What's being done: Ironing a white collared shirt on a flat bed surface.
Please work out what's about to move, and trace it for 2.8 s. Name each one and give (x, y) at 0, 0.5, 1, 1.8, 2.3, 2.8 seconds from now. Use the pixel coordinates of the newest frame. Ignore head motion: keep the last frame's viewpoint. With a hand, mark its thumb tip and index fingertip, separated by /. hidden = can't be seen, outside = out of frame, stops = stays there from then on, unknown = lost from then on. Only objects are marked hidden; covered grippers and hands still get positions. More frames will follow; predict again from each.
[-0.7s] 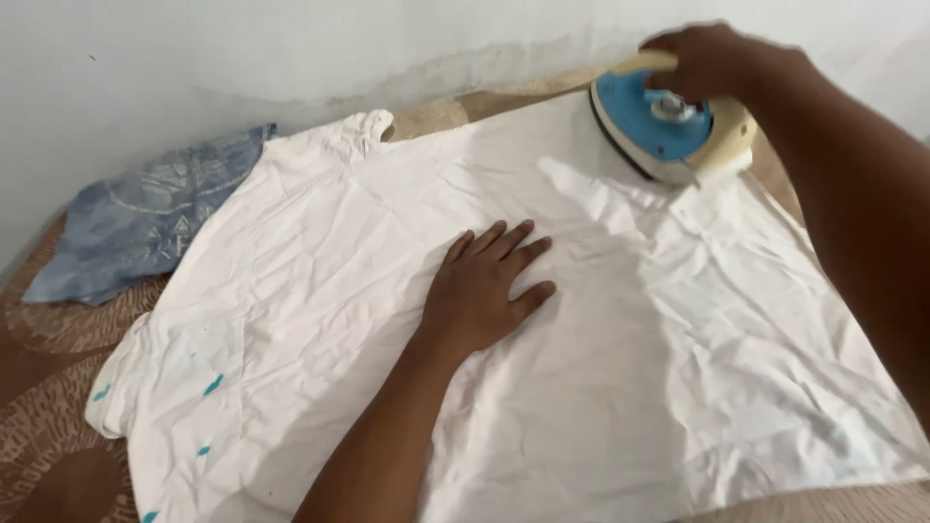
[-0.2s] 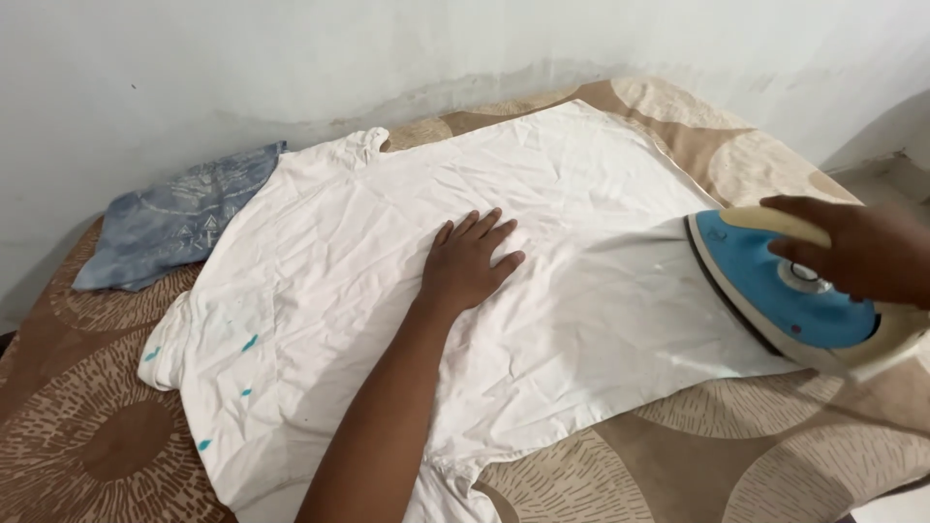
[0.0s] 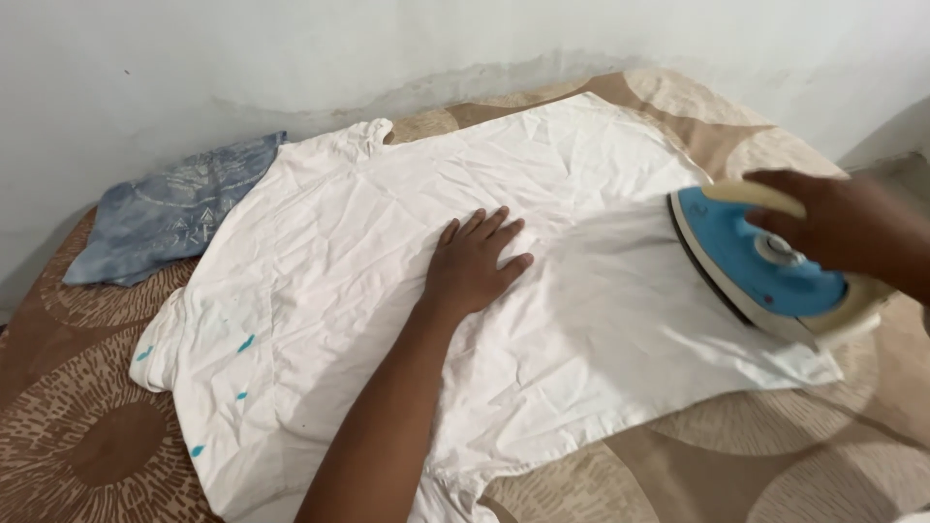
blue and cream clothes iron: (772, 263) (627, 117) (579, 151) (317, 152) (426, 219) (414, 201)
left hand: (528, 260)/(517, 221) (523, 246)/(513, 212) (410, 245)/(389, 216) (319, 235)/(284, 213) (328, 233)/(299, 213) (378, 240)/(355, 211)
right hand: (750, 224)/(755, 179) (609, 86)/(612, 60) (542, 119)/(543, 84) (283, 121)/(282, 99) (387, 195)/(374, 160) (382, 166)/(380, 136)

